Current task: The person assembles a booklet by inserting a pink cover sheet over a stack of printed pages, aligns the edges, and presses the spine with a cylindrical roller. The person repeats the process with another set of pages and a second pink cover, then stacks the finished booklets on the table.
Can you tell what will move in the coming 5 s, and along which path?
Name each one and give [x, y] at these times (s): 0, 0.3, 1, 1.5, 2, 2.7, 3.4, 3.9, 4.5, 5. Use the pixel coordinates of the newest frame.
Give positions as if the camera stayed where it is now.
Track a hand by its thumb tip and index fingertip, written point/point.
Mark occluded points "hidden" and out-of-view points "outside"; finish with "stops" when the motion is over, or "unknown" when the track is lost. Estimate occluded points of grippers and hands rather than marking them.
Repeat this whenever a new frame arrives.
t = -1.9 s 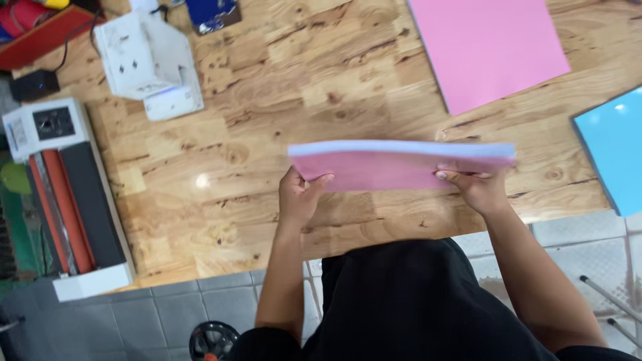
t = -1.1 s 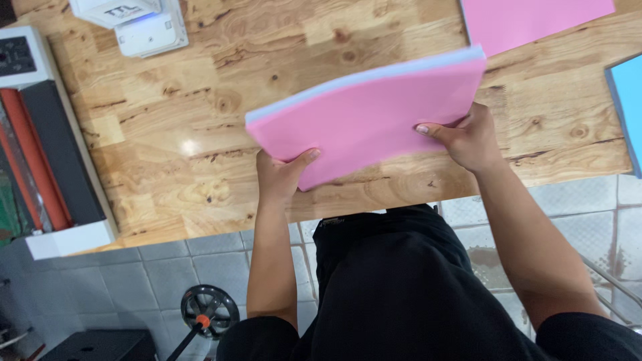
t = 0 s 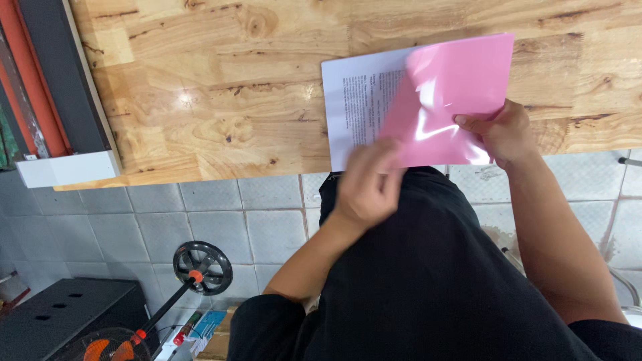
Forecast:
stack of printed pages with pink covers: [416, 105] [418, 104] [414, 131] [403, 123] [392, 153] [407, 224] [412, 232] [411, 232] [404, 180] [384, 85]
left hand: [403, 161]/[391, 136] [398, 157]/[404, 125] [340, 181]/[358, 190] [332, 165]/[344, 143] [363, 121]/[375, 107] [366, 170]/[362, 168] [361, 206]/[364, 197] [355, 212]/[358, 210] [308, 124]/[332, 57] [297, 95]/[284, 73]
right hand: [461, 119]/[466, 108] [464, 120]/[466, 106] [467, 124]/[475, 110] [443, 139]/[457, 125] [458, 162]/[460, 151] [449, 214]/[458, 204] [444, 221]/[456, 209] [443, 216]/[450, 208] [468, 187]/[475, 175] [424, 121]/[432, 113]

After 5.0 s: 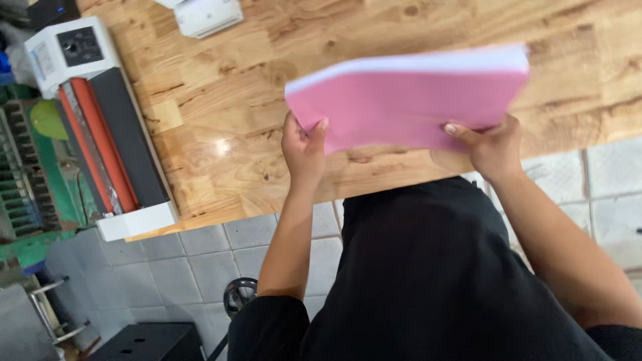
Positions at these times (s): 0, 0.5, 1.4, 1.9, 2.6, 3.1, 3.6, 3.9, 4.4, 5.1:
stack of printed pages with pink covers: [403, 100] [397, 97] [435, 82] [446, 85] [415, 103] [463, 121] [467, 143] [460, 138] [344, 146] [340, 152]
heavy-duty stapler with chipped blue base: outside outside outside outside outside outside outside [281, 46] stops
white boxy TTL machine: [204, 14] [204, 14] [204, 14] outside [137, 18] stops
left hand: [324, 123]/[311, 106] [330, 126]/[313, 123] outside/[168, 11] outside/[131, 22] outside outside [328, 62]/[265, 62] [292, 79]/[287, 55] [291, 175]/[278, 169] [301, 177]/[281, 164]
right hand: [449, 126]/[456, 117] [438, 103]/[447, 90] [476, 88]/[484, 86] [490, 90]/[493, 89] [473, 95]/[475, 99] [516, 141]/[520, 132] [517, 162]/[526, 150] [507, 158]/[524, 135] [390, 148]/[393, 141] [392, 151]/[411, 105]

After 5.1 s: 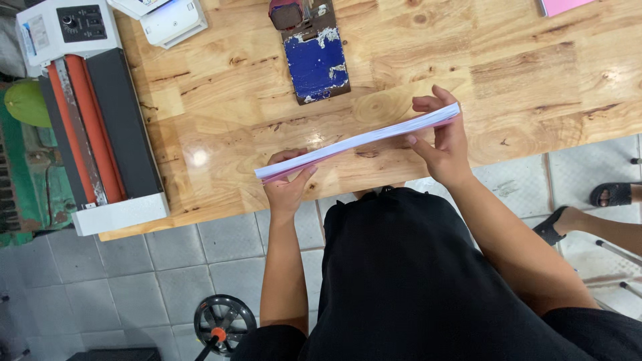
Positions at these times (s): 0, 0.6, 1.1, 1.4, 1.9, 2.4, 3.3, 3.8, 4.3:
stack of printed pages with pink covers: [359, 141] [354, 136] [314, 105] [327, 117] [341, 117] [345, 113] [322, 117] [280, 122] [307, 134]
left hand: [317, 166]/[297, 153] [314, 152]/[306, 153] [248, 157]/[214, 117] [280, 145]/[269, 130] [287, 141]/[280, 134] [290, 141]/[278, 130] [289, 130]/[289, 111] [193, 147]/[177, 126] [260, 157]/[249, 146]
right hand: [409, 141]/[431, 97] [358, 168]/[338, 110] [339, 116]/[342, 102] [337, 135]/[346, 113] [340, 134]/[342, 119] [336, 131]/[342, 113] [333, 137]/[336, 119] [391, 147]/[412, 55] [359, 140]/[366, 124]

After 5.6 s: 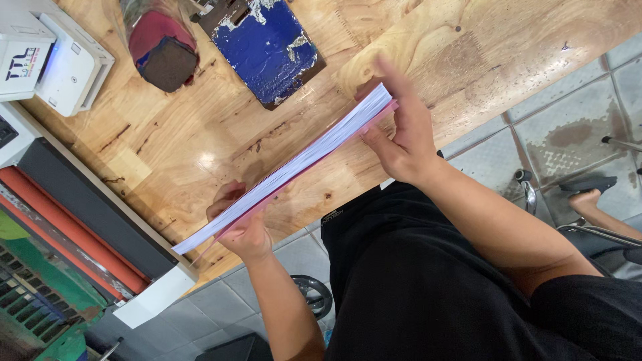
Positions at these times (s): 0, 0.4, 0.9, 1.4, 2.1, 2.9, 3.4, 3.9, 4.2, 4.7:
stack of printed pages with pink covers: [291, 170] [295, 178] [299, 185] [301, 187] [302, 167] [313, 125] [296, 123] [295, 121] [314, 116] [335, 120]
left hand: [263, 198]/[232, 198] [257, 199]/[233, 199] [256, 200]/[244, 206] [261, 197]/[241, 204] [264, 187]/[234, 188] [272, 169]/[188, 189] [272, 165]/[185, 186] [267, 167]/[188, 177] [256, 158]/[237, 156] [261, 177]/[240, 171]
right hand: [358, 129]/[380, 67] [355, 130]/[369, 68] [363, 125]/[374, 66] [369, 128]/[363, 91] [376, 120]/[382, 64] [368, 87]/[380, 57] [354, 75]/[362, 63] [354, 74]/[362, 63] [371, 62]/[378, 55] [398, 80]/[421, 29]

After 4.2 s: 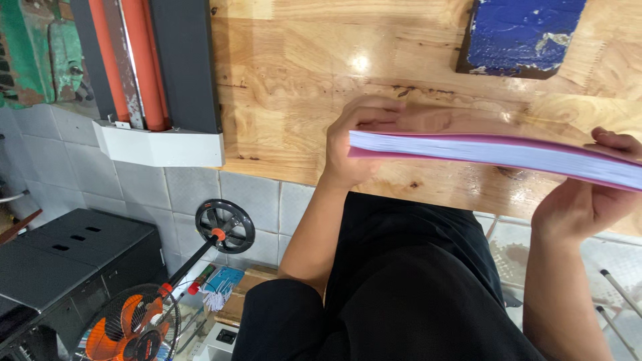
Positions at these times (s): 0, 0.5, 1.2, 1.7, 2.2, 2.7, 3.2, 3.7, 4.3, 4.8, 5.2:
stack of printed pages with pink covers: [497, 148] [510, 168] [450, 191] [437, 190] [428, 188] [407, 180] [463, 170] [428, 143] [408, 119] [403, 148] [471, 161]
left hand: [399, 133]/[391, 118] [393, 155]/[378, 133] [359, 150]/[335, 134] [353, 145]/[329, 132] [325, 140]/[310, 130] [305, 136]/[301, 139] [351, 129]/[343, 129] [362, 128]/[359, 112] [374, 142]/[376, 115] [388, 159]/[383, 132] [417, 158]/[412, 143]
right hand: [587, 150]/[598, 150] [588, 182]/outside [540, 201]/[628, 178] [556, 205]/[620, 172] [545, 198]/[621, 179] [545, 191]/[600, 173] [454, 223]/[484, 169] [414, 179]/[418, 174] [468, 196]/[473, 177] [475, 201]/[514, 173] [490, 195]/[538, 177]

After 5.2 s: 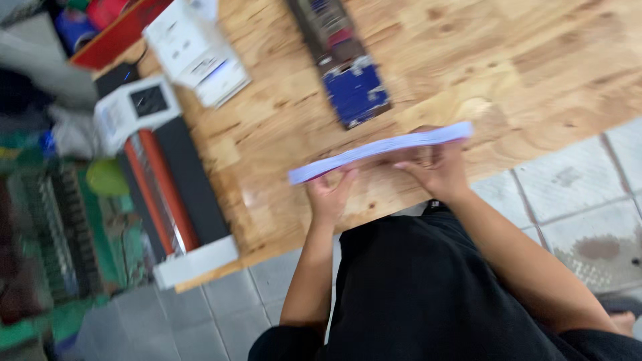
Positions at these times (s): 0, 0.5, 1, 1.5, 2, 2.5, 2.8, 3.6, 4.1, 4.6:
stack of printed pages with pink covers: [379, 153] [380, 158] [383, 148] [376, 147] [370, 150] [360, 148] [384, 126] [390, 122] [378, 133] [361, 140]
left hand: [354, 172]/[344, 164] [354, 200]/[292, 153] [390, 171]/[384, 136] [374, 160]/[423, 130] [381, 164]/[427, 141] [322, 192]/[269, 125] [341, 152]/[333, 146] [346, 151]/[330, 139] [346, 155]/[334, 146] [335, 161]/[280, 136]
right hand: [402, 164]/[418, 139] [400, 162]/[404, 153] [393, 159]/[395, 150] [393, 166]/[395, 160] [396, 165]/[398, 151] [398, 164]/[398, 156] [399, 148]/[405, 140] [395, 147]/[403, 127] [391, 150]/[396, 141] [391, 153]/[392, 144]

